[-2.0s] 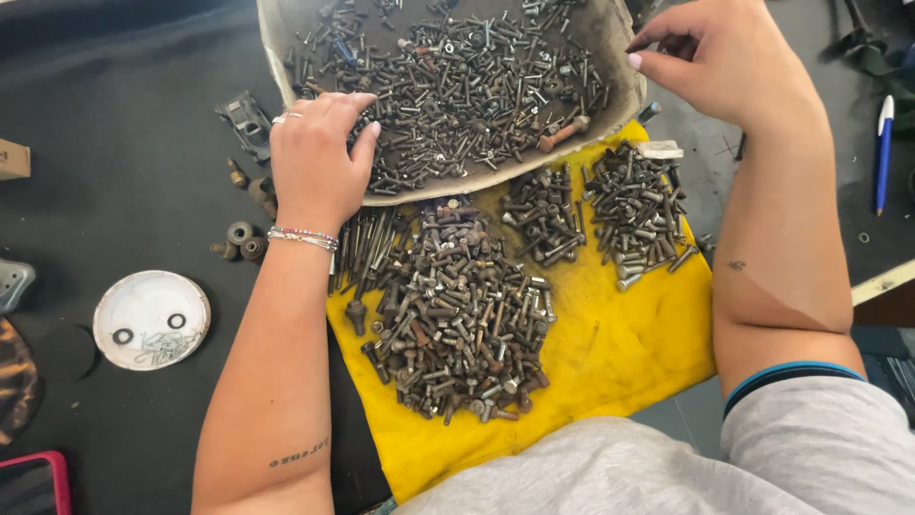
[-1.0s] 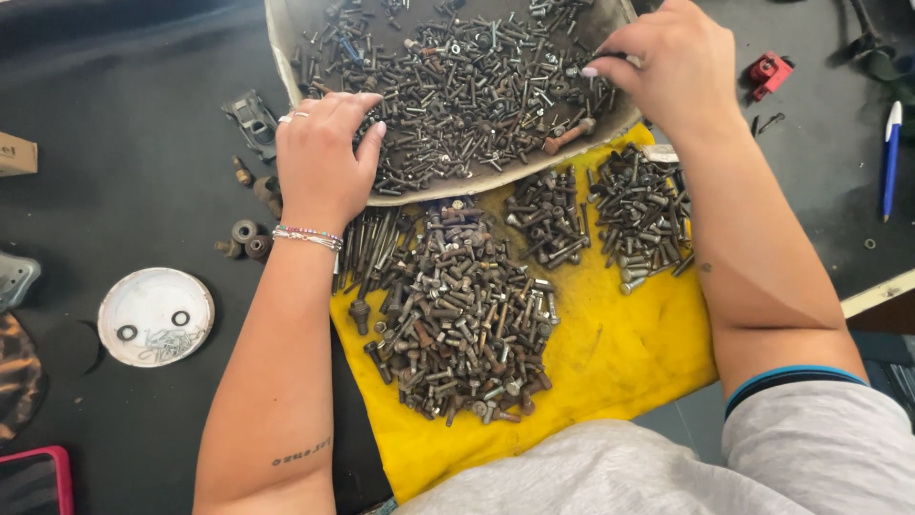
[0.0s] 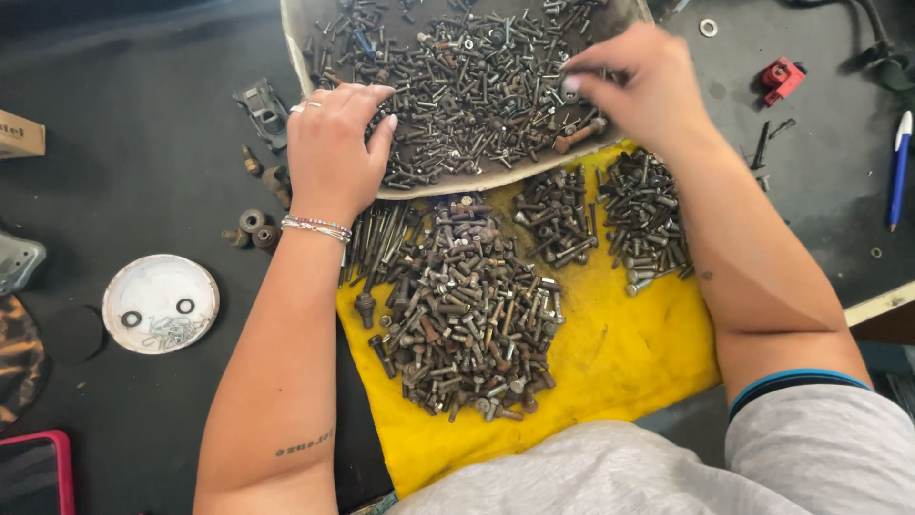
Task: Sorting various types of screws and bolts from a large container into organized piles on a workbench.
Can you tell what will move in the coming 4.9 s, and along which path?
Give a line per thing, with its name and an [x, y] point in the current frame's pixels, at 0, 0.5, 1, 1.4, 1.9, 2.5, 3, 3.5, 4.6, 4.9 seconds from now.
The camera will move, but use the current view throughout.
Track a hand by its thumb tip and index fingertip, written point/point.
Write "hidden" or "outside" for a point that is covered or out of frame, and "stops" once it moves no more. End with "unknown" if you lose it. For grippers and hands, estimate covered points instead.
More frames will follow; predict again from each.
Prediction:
long dark bolt: [586, 73] [575, 83] [577, 92] [581, 82] [579, 91] [583, 90] [576, 82] [563, 96] [501, 125] [506, 118]
right hand: [566, 82]/[564, 69] [559, 86]/[563, 79] [568, 98]/[575, 91] [573, 89]/[580, 82] [570, 98]/[573, 89] [576, 97]/[581, 91] [577, 89]/[580, 84] [549, 108]/[556, 96] [498, 130]/[497, 120] [504, 137]/[504, 131]

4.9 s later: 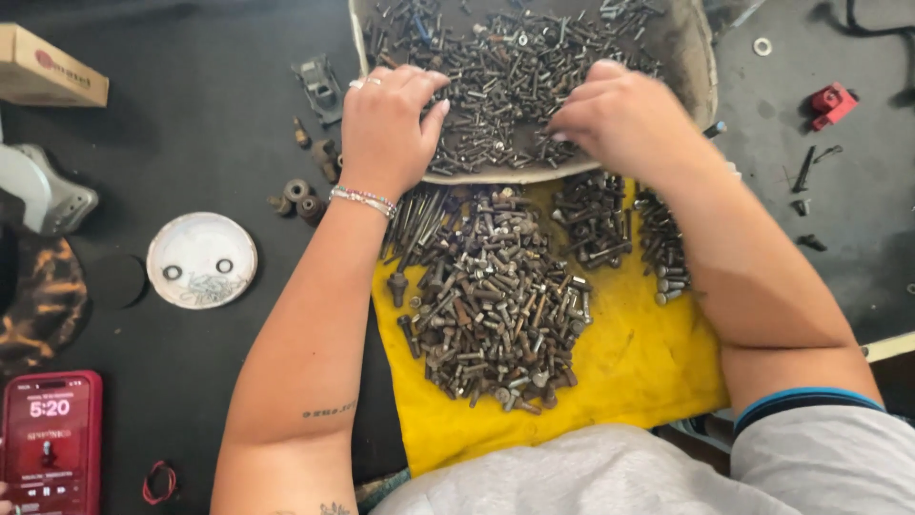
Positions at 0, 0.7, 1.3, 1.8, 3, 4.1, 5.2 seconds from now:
long dark bolt: [557, 112] [568, 98] [570, 91] [554, 105] [547, 106] [525, 119] [607, 212]
right hand: [552, 131]/[552, 126] [567, 102]/[566, 98] [567, 93]/[567, 88] [550, 110]/[548, 104] [542, 115]/[550, 107] [517, 131]/[522, 119] [602, 234]/[582, 219]

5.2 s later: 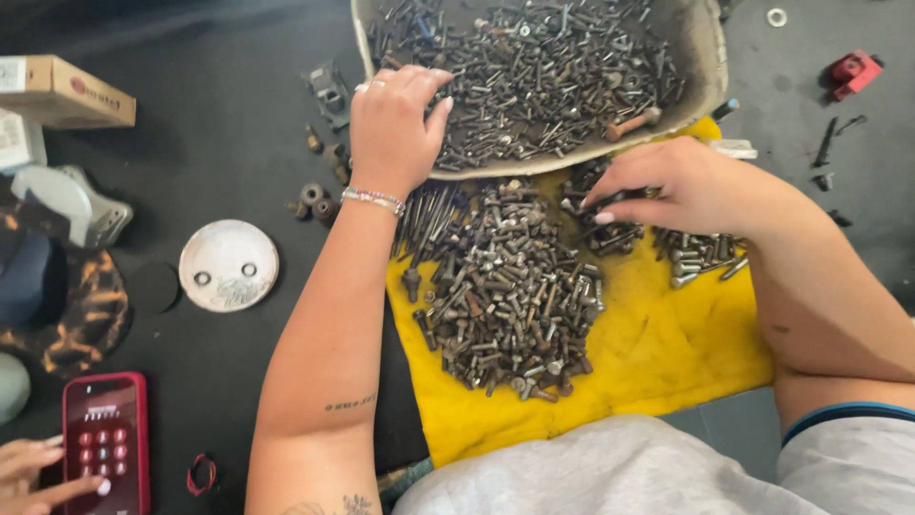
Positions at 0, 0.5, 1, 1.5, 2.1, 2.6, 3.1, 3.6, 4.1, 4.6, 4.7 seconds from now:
long dark bolt: [610, 199] [614, 139] [557, 134] [510, 130] [519, 105] [512, 109] [517, 118] [505, 132] [475, 154] [511, 175] [515, 204]
left hand: [444, 99]/[449, 79] [443, 102]/[449, 78] [400, 64]/[399, 18] [408, 65]/[409, 25] [411, 65]/[416, 27] [413, 65]/[419, 32] [414, 68]/[420, 33] [428, 87]/[437, 50] stops
right hand: [606, 221]/[586, 208] [596, 155]/[588, 144] [520, 107]/[514, 98] [510, 133]/[508, 126] [514, 117]/[513, 111] [507, 118]/[504, 113] [516, 125]/[515, 117] [509, 138]/[497, 128] [489, 160]/[484, 146] [520, 186]/[505, 186] [524, 212]/[505, 211]

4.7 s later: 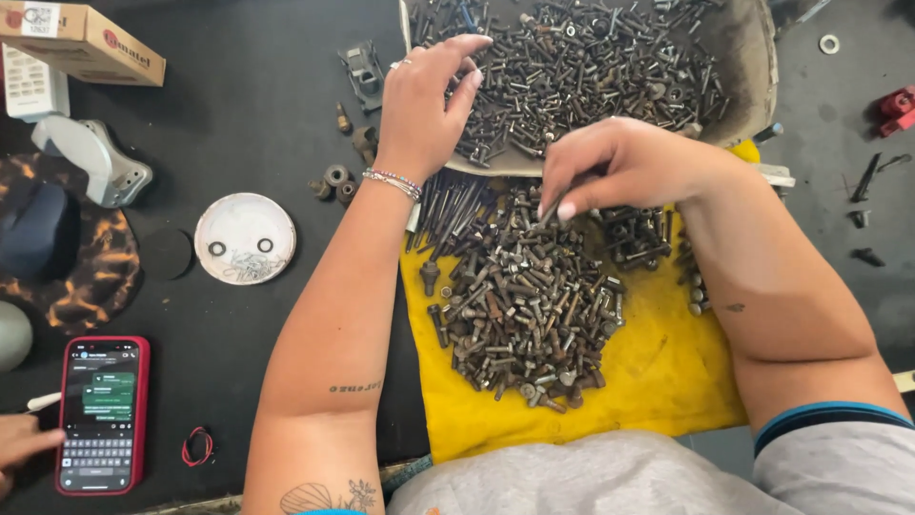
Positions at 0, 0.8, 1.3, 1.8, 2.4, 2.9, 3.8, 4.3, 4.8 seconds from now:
long dark bolt: [553, 206] [624, 93] [675, 59] [629, 96] [645, 61] [605, 69] [583, 84] stops
left hand: [472, 75]/[488, 42] [472, 74]/[488, 43] [474, 74]/[488, 43] [472, 75]/[488, 44] [473, 75]/[487, 44] [471, 75]/[487, 44] [469, 62]/[486, 38] [456, 62]/[480, 31] [452, 62]/[475, 28]
right hand: [562, 216]/[541, 212] [635, 98]/[627, 100] [675, 66]/[677, 56] [633, 100]/[628, 96] [637, 67]/[641, 63] [601, 77]/[605, 68] [587, 89]/[584, 84] stops

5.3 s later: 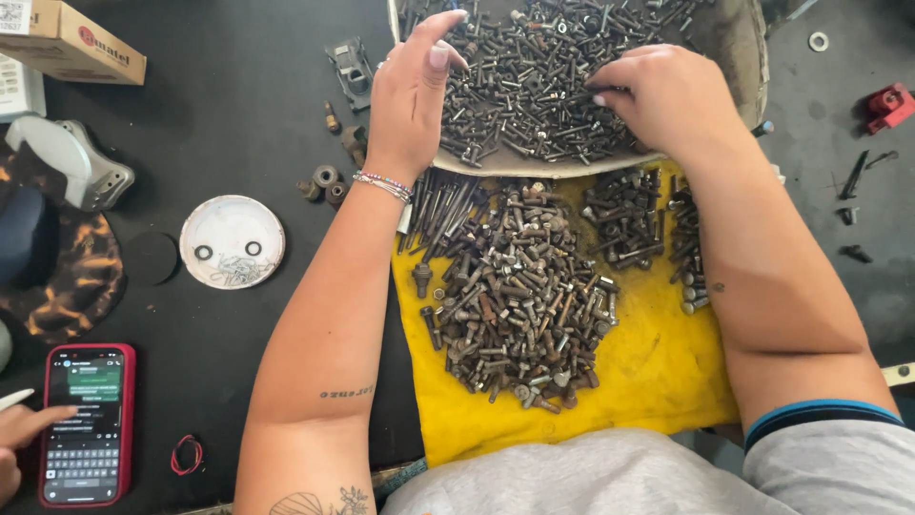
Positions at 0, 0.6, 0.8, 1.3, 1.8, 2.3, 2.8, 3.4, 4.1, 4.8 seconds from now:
long dark bolt: [600, 90] [610, 87] [633, 53] [662, 39] [688, 74] [641, 86] [651, 55] [657, 41] [618, 67] [546, 172]
left hand: [439, 57]/[463, 18] [442, 54]/[468, 21] [445, 53]/[469, 21] [451, 52]/[471, 24] stops
right hand: [605, 93]/[595, 84] [611, 89]/[611, 83] [633, 54]/[632, 47] [661, 45]/[653, 39] [689, 81]/[682, 81] [637, 91]/[630, 84] [641, 64]/[647, 59] [652, 42]/[655, 43] [613, 77]/[622, 55] [543, 183]/[538, 173]

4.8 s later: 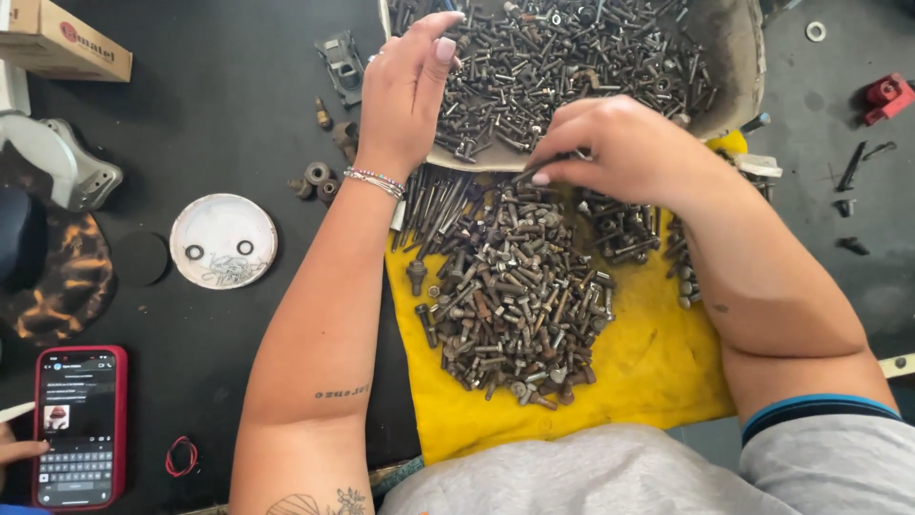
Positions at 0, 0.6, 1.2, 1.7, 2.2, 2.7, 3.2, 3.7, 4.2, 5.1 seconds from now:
long dark bolt: [539, 167] [605, 93] [624, 46] [609, 45] [624, 31] [658, 56] [639, 71] [619, 87] [598, 103] [631, 50]
right hand: [537, 179]/[532, 168] [584, 109]/[582, 102] [619, 55]/[613, 43] [605, 53]/[604, 44] [620, 39]/[617, 29] [659, 56]/[655, 55] [725, 11]/[723, 14] [733, 5]/[732, 25] [600, 109]/[593, 99] [632, 56]/[635, 45]

